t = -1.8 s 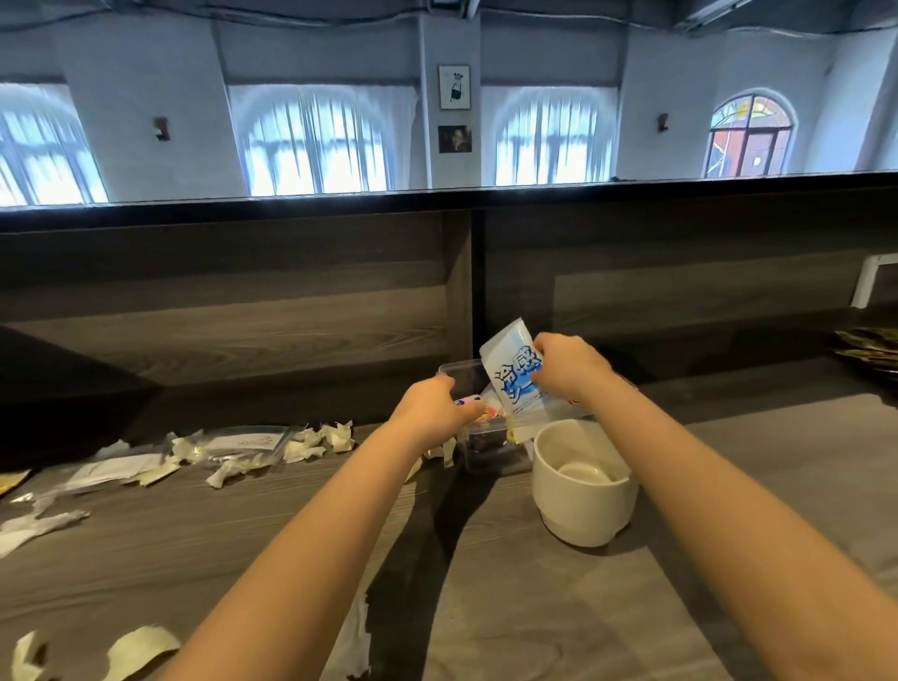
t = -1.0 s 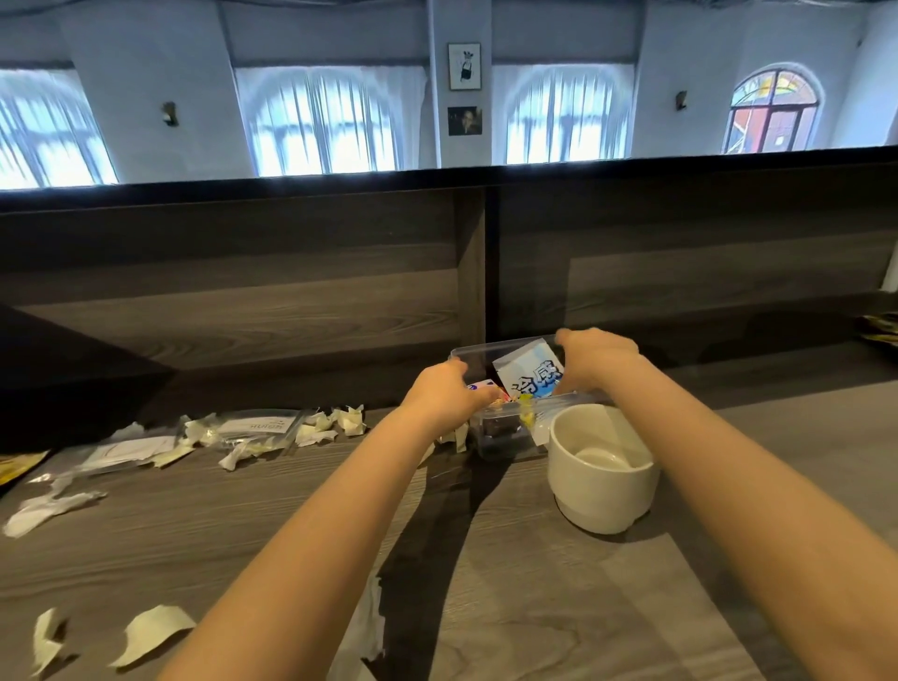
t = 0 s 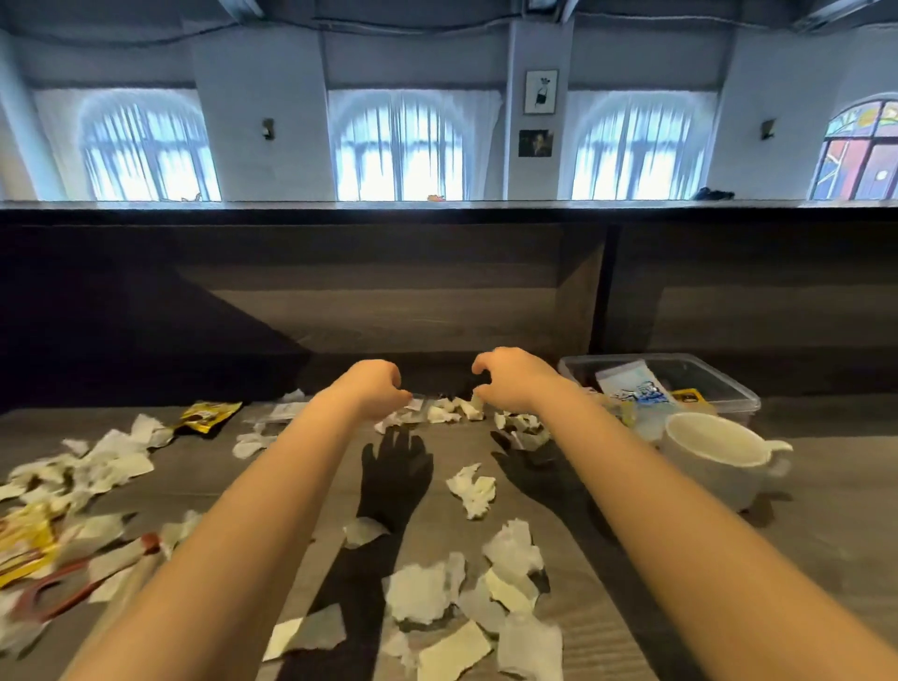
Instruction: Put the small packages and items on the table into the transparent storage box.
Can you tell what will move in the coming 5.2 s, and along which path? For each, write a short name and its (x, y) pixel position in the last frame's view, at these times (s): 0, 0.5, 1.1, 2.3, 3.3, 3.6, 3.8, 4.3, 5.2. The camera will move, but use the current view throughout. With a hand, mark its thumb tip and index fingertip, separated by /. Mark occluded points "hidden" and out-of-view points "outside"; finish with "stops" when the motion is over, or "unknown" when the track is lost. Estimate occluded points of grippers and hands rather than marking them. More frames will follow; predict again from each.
small yellow snack packet: (208, 416) (217, 417) (228, 420) (304, 347) (536, 350) (563, 342) (596, 322) (687, 369) (687, 393)
clear bag of small white items: (385, 404) (385, 404) (382, 403) (419, 354) (638, 400) stops
left hand: (410, 394)/(401, 381) (252, 403)/(241, 389) (232, 424)/(198, 410) (301, 340)/(294, 333) (532, 339)/(528, 337) (552, 332)/(555, 333) (585, 317)/(590, 320) (600, 387)/(580, 375) (576, 372)/(560, 349)
right hand: (476, 389)/(471, 366) (377, 395)/(391, 377) (380, 417)/(398, 392) (417, 321)/(434, 318) (656, 381)/(647, 366) (617, 333)/(624, 320) (597, 330)/(589, 322) (705, 374)/(705, 359) (632, 366)/(626, 354)

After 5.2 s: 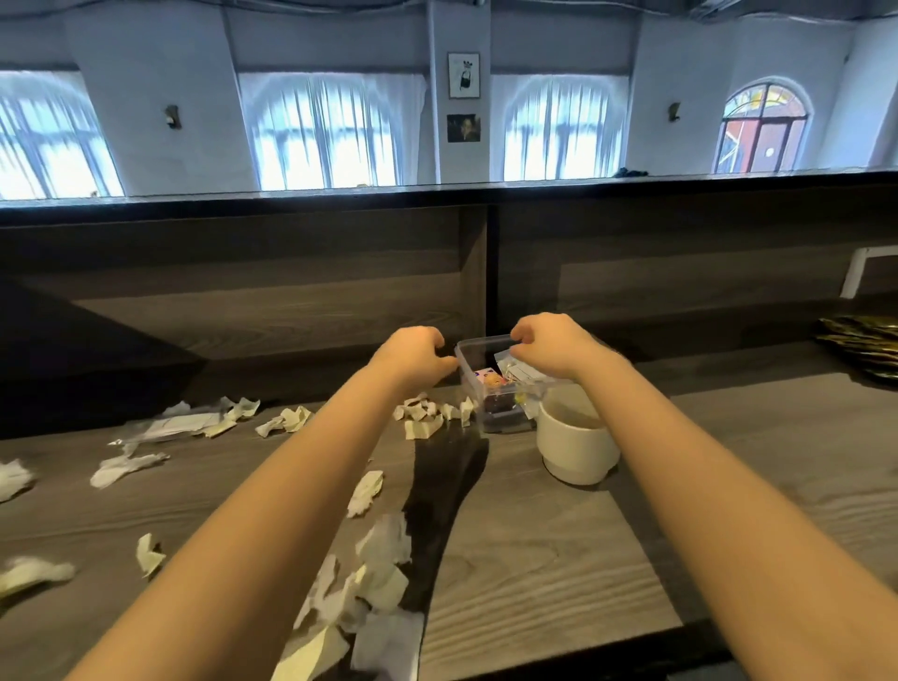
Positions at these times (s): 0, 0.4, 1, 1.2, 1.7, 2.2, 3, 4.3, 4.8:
yellow snack packet with cat picture: outside outside outside outside outside outside (103, 425) (420, 324) (556, 309)
beige tube-shaped package: hidden hidden outside outside outside outside (256, 428) (500, 361) (500, 361)
left hand: (455, 356)/(443, 335) (302, 394)/(301, 371) outside outside outside outside (76, 416)/(66, 417) (396, 311)/(400, 312) (488, 359)/(469, 341)
right hand: (511, 345)/(509, 333) (379, 392)/(381, 370) outside outside outside outside (240, 429)/(258, 424) (461, 311)/(465, 314) (575, 304)/(589, 290)

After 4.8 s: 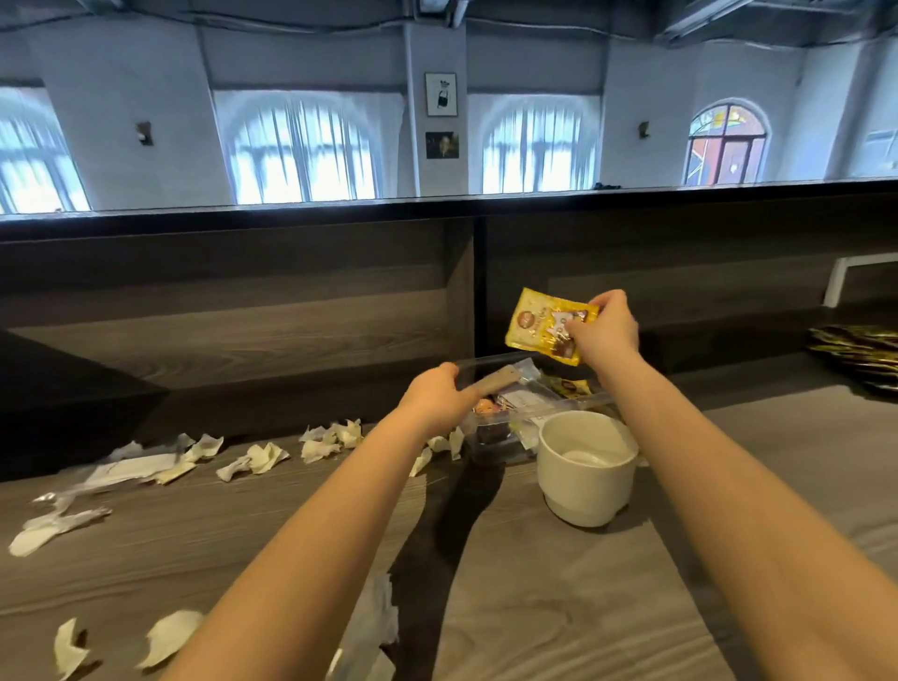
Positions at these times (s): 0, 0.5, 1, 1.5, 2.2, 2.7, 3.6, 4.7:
yellow snack packet with cat picture: (550, 327) (555, 368) (546, 381) (560, 381) stops
clear bag with white card: (129, 469) (129, 469) (129, 469) (129, 469) (129, 469) (112, 468) outside outside
left hand: (480, 385)/(457, 364) (488, 396)/(463, 384) (487, 394)/(463, 372) (333, 409)/(326, 397) outside outside outside outside
right hand: (571, 321)/(586, 307) (566, 373)/(577, 353) (543, 375)/(546, 363) (396, 403)/(396, 375) (116, 506)/(134, 483) (121, 484)/(127, 485) outside outside

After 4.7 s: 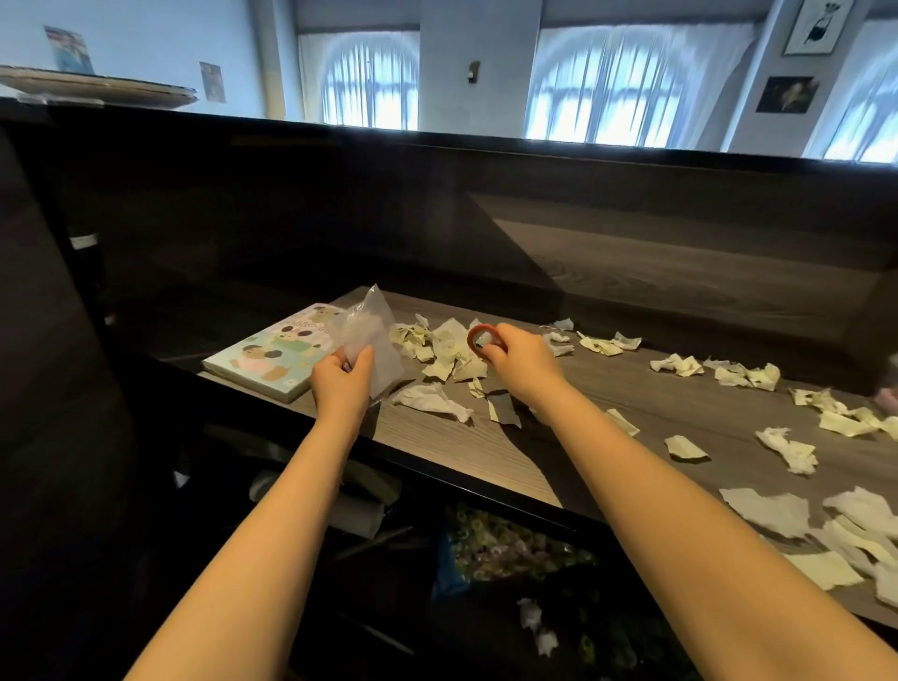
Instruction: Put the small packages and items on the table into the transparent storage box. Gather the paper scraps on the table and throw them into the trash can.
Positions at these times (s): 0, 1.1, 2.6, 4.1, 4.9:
clear bag with white card: (368, 344) (835, 323) outside outside outside
red-handled tool: (487, 341) outside outside stops
left hand: (368, 348)/(367, 361) (821, 323)/(816, 321) outside (727, 394)/(712, 386) (405, 376)/(381, 351)
right hand: (482, 341)/(483, 345) outside outside (792, 405)/(773, 387) (451, 405)/(459, 367)

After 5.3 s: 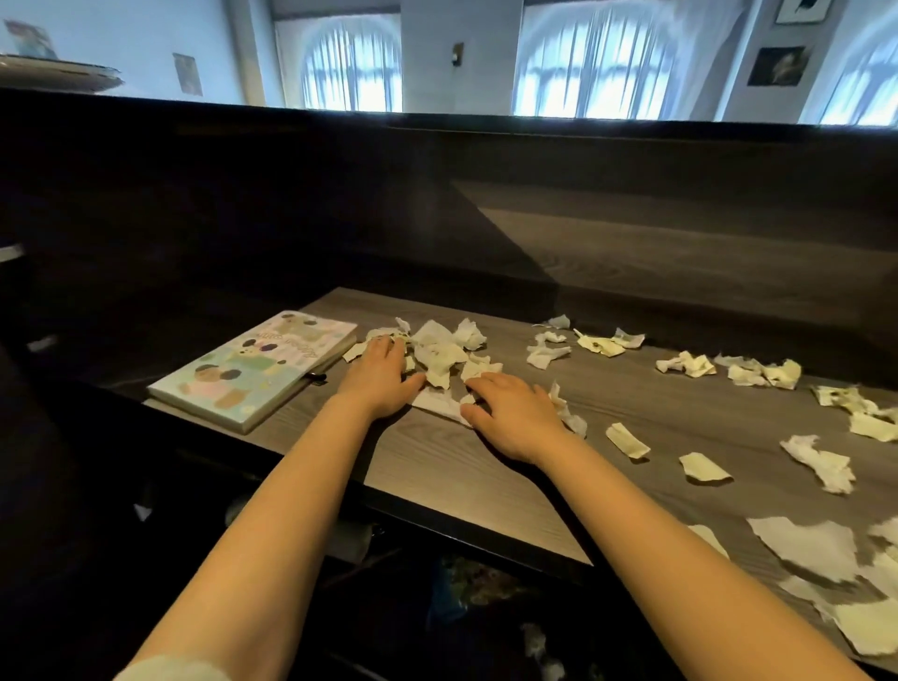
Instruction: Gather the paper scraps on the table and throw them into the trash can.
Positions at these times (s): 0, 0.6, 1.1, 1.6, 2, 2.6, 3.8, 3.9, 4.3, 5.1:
torn paper scraps: (443, 362) (537, 374) (583, 396) (648, 422) (628, 401) (630, 407) (671, 434) (673, 434) (638, 427) (601, 414)
left hand: (422, 374)/(402, 348) (528, 409)/(543, 387) (689, 489)/(664, 433) (717, 507)/(669, 436) (657, 457)/(637, 416) (636, 437)/(609, 398) (717, 379)/(705, 356) (709, 378)/(698, 361) (624, 334)/(611, 337) (556, 350)/(554, 348)
right hand: (461, 402)/(465, 379) (587, 410)/(565, 393) (731, 451)/(721, 411) (789, 554)/(807, 489) (710, 458)/(713, 428) (738, 449)/(732, 418) (793, 385)/(809, 362) (774, 373)/(781, 352) (685, 362)/(676, 347) (591, 347)/(582, 346)

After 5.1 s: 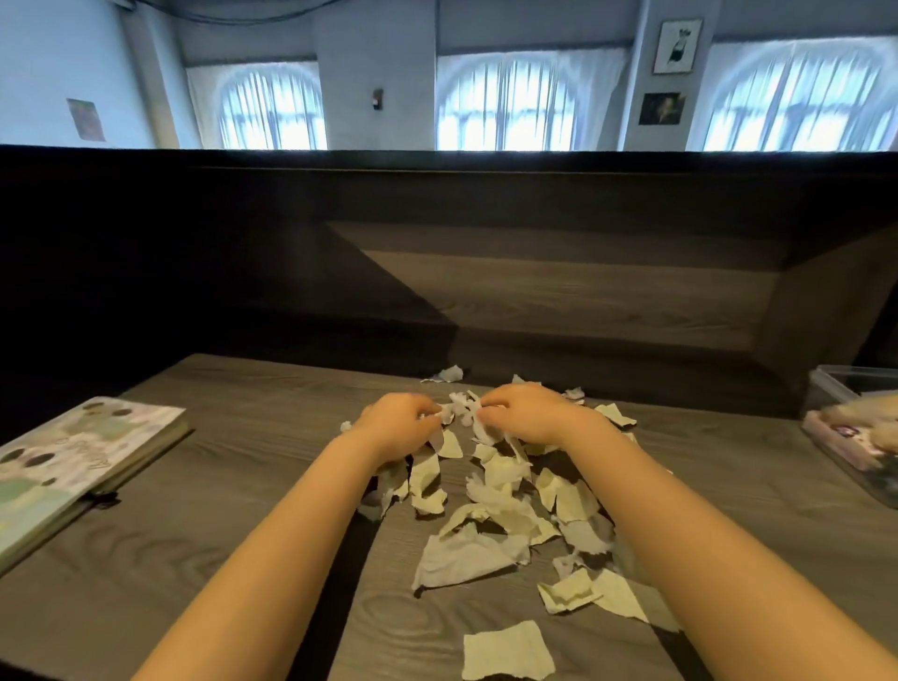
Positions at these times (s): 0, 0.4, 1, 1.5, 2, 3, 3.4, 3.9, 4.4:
torn paper scraps: (498, 484) (475, 479) (498, 501) (536, 506) (557, 511) (557, 519) (554, 518) (548, 508) (560, 519)
left hand: (437, 415)/(440, 409) (389, 400)/(392, 389) (434, 443)/(443, 428) (482, 491)/(483, 465) (533, 609)/(496, 539) (475, 567)/(471, 555) (434, 559)/(449, 550) (512, 561)/(464, 508) (497, 529)/(464, 561)
right hand: (475, 407)/(471, 404) (440, 377)/(436, 356) (486, 413)/(475, 410) (596, 471)/(573, 437) (622, 595)/(649, 533) (704, 568)/(738, 612) (709, 558)/(702, 573) (680, 564)/(686, 560) (702, 554)/(703, 569)

